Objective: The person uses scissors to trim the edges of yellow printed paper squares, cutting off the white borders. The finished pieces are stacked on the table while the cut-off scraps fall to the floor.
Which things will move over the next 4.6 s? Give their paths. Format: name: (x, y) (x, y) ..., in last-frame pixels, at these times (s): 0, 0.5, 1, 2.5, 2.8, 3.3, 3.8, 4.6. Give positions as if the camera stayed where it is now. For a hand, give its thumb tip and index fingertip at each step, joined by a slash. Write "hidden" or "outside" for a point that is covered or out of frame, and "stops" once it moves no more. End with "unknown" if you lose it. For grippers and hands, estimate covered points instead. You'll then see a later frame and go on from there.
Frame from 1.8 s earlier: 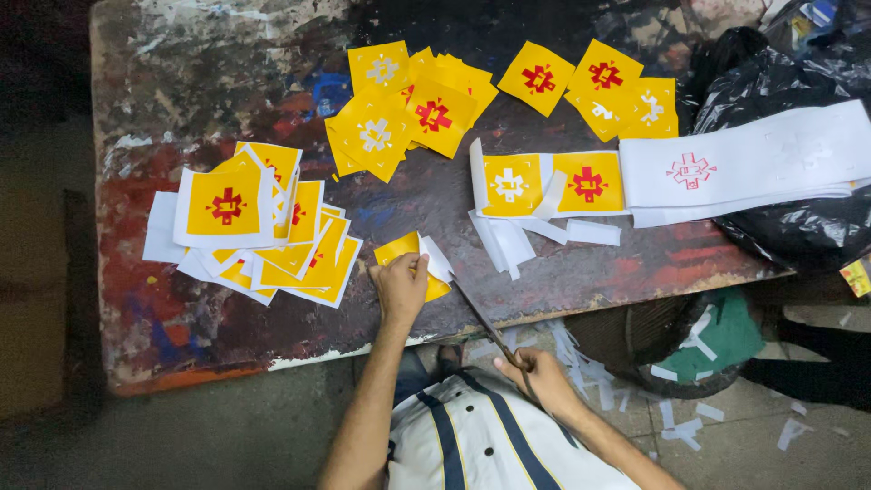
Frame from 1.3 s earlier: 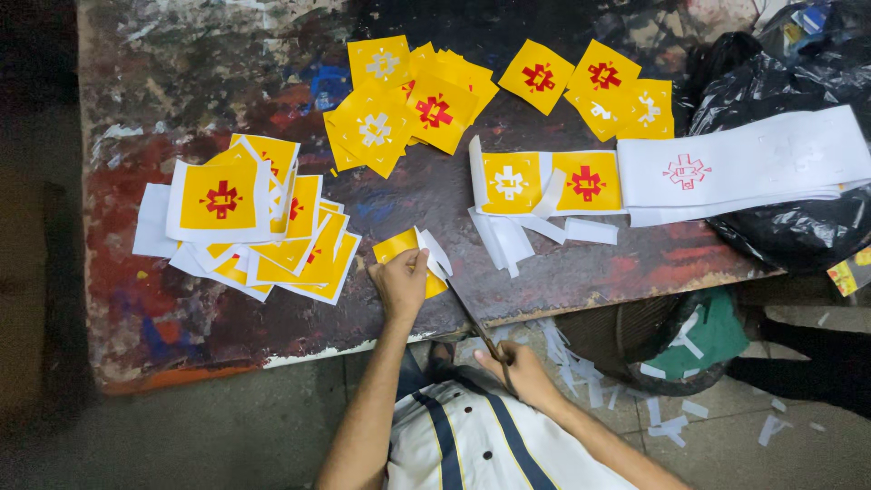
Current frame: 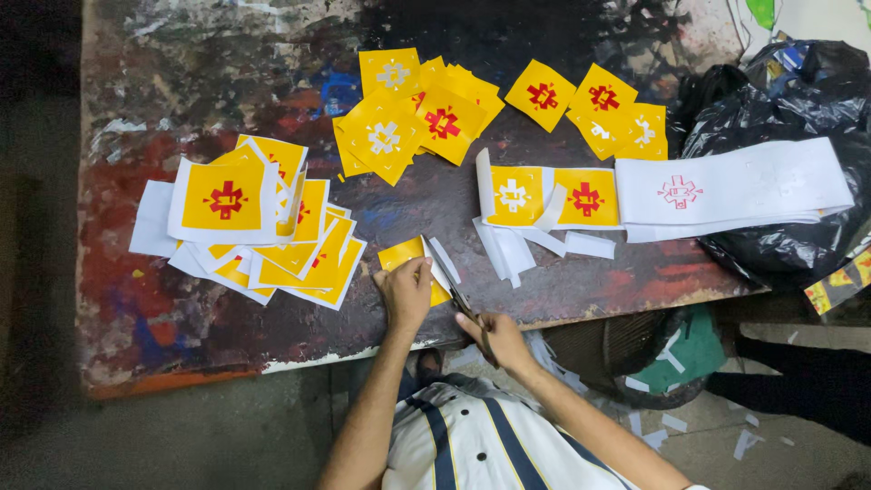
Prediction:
large metal scissors: (465, 310) (501, 314) (578, 331) (566, 309) (560, 310) (566, 311) (545, 328) (522, 333)
yellow paper square with white print: (414, 269) (405, 261) (406, 59) (422, 98) stops
yellow paper square with red print: (223, 199) (223, 199) (223, 199) (232, 196) (251, 200) (454, 271) (441, 270) (440, 264)
left hand: (430, 261)/(429, 264) (423, 254)/(420, 257) (391, 80)/(386, 82) (288, 208)/(245, 189) (281, 210)/(270, 192) (413, 300)/(436, 288) (491, 262)/(462, 253) (464, 263)/(455, 266)
right hand: (460, 316)/(481, 343) (506, 330)/(516, 356) (578, 349)/(582, 377) (571, 329)/(575, 356) (563, 329)/(572, 355) (567, 330)/(573, 356) (546, 347)/(558, 373) (524, 345)/(543, 370)

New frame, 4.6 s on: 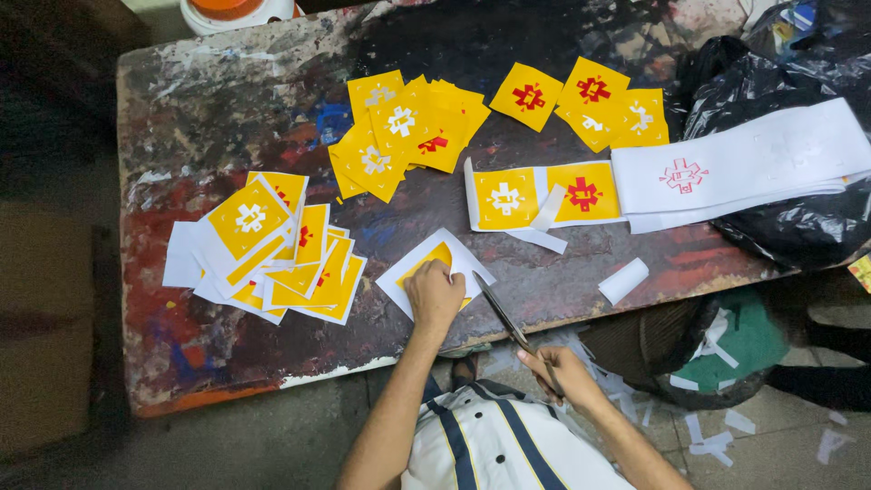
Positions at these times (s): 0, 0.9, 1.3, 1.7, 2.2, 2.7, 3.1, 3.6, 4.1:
large metal scissors: (520, 340) (532, 373) (511, 345) (533, 370) (504, 340) (505, 341) (507, 343) (503, 340) (491, 321)
right hand: (522, 353)/(544, 377) (537, 398)/(556, 418) (513, 365)/(532, 387) (534, 388)/(553, 413) (499, 354)/(523, 378) (499, 353)/(526, 379) (500, 356)/(524, 379) (499, 356)/(523, 378) (489, 336)/(513, 359)

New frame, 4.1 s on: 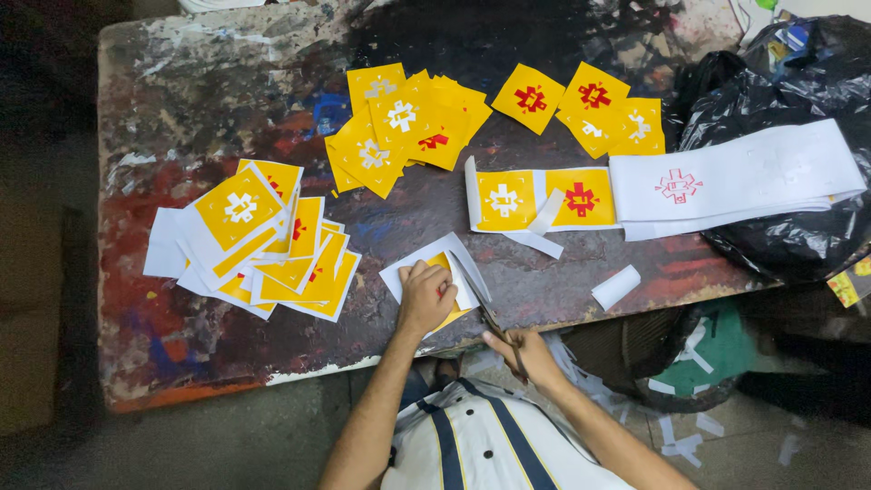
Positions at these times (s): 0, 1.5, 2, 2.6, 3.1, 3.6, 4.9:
large metal scissors: (490, 321) (526, 339) (510, 324) (503, 338) (492, 346) (479, 335) (462, 308)
yellow paper square with red print: (434, 283) (419, 264) (423, 263) (416, 268) stops
left hand: (454, 285)/(448, 289) (438, 289)/(428, 286) (449, 267)/(423, 257) (434, 274)/(429, 277) stops
right hand: (488, 336)/(511, 359) (523, 346)/(538, 372) (511, 339)/(528, 363) (506, 360)/(527, 380) (491, 364)/(514, 384) (468, 341)/(492, 365) (457, 315)/(477, 343)

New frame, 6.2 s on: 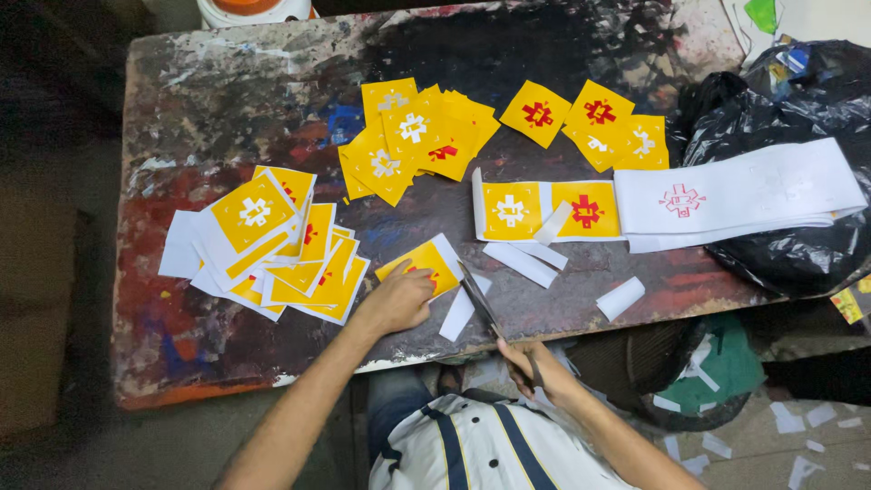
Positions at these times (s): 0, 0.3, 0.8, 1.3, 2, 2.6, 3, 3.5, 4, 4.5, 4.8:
large metal scissors: (497, 335) (503, 345) (496, 341) (495, 341) (476, 340) (467, 333) (460, 319) (468, 311) (508, 329) stops
left hand: (425, 306)/(427, 296) (450, 303)/(434, 279) (446, 294)/(439, 285) (439, 279)/(429, 277) (434, 286)/(427, 294) (434, 286)/(427, 294) (434, 287)/(426, 293) (436, 293)/(430, 294) (452, 307)/(444, 274) (447, 288)/(441, 276) (448, 278)/(438, 272)
right hand: (503, 341)/(517, 372) (508, 354)/(524, 385) (500, 353)/(515, 386) (495, 352)/(512, 381) (475, 354)/(493, 378) (467, 349)/(486, 372) (457, 328)/(478, 355) (467, 322)/(483, 349) (512, 345)/(524, 375) stops

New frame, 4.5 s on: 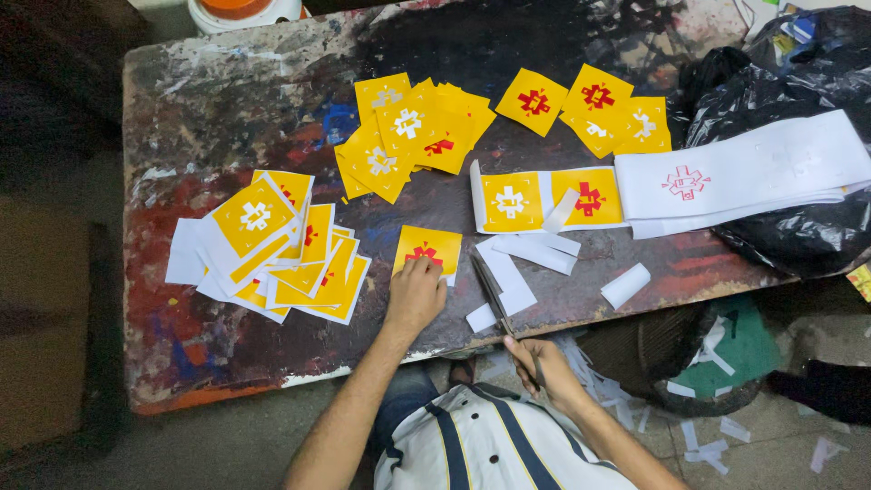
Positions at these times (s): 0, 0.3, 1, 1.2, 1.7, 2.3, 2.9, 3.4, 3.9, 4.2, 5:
large metal scissors: (505, 324) (505, 326) (498, 336) (501, 337) (493, 337) (461, 318) (460, 317) (455, 304) (486, 271) (478, 248) (479, 249)
yellow paper square with red print: (426, 257) (423, 261) (423, 260) (422, 260) (414, 260) (410, 262) (410, 262) (409, 265) (410, 264) (397, 265) (350, 203)
left hand: (443, 283)/(437, 272) (443, 273)/(433, 268) (443, 268)/(432, 263) (441, 258)/(430, 260) (431, 263)/(427, 269) (428, 265)/(427, 277) (430, 266)/(427, 276) (430, 267)/(428, 276) (418, 268)/(417, 271) (385, 266)/(393, 260) (349, 201)/(349, 211)
right hand: (510, 340)/(524, 368) (508, 342)/(522, 371) (500, 351)/(515, 378) (501, 352)/(515, 378) (493, 355)/(508, 380) (455, 325)/(472, 357) (457, 327)/(472, 355) (453, 312)/(470, 341) (481, 293)/(505, 310) (482, 276)/(503, 270) (509, 299)/(520, 282)

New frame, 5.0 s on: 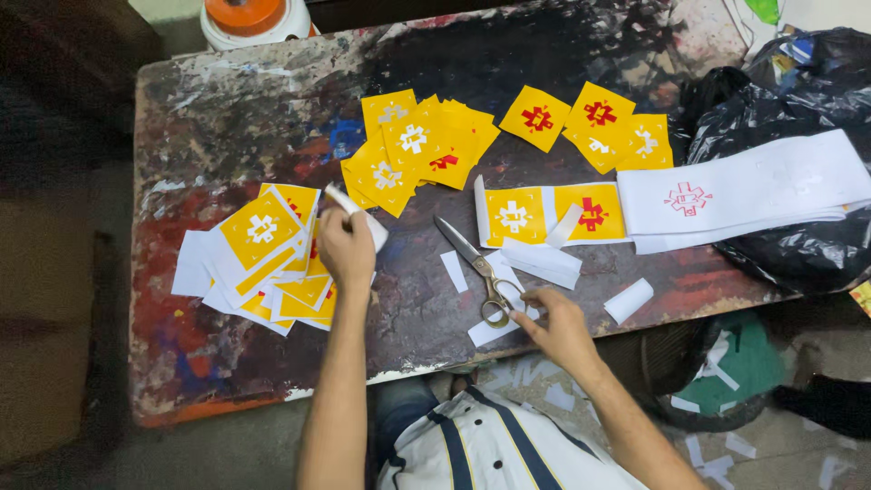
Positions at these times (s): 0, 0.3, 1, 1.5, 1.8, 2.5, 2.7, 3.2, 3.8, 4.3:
large metal scissors: (482, 267) (482, 267) (483, 260) (458, 243) (435, 238) stops
yellow paper square with red print: (357, 218) (403, 153) stops
L-shaped white paper scrap: (506, 302) (506, 302) (506, 302) (525, 317) (579, 315) (598, 312) (607, 309) (604, 297) (629, 312) (618, 317)
left hand: (356, 215)/(355, 225) (427, 190)/(414, 176) (472, 301)/(455, 266) (524, 340)/(505, 297) (547, 352)/(544, 309) (504, 343)/(489, 308) (505, 344)/(491, 308) (500, 337)/(487, 302) (491, 335)/(477, 301) (487, 342)/(478, 304)
right hand: (514, 315)/(524, 298) (535, 318)/(547, 305) (490, 308)/(512, 281) (468, 262)/(481, 265) (438, 279)/(449, 263) (562, 321)/(568, 293) (576, 311)/(578, 290) (592, 297)/(597, 285) (583, 302)/(590, 290) (560, 317)/(580, 291)

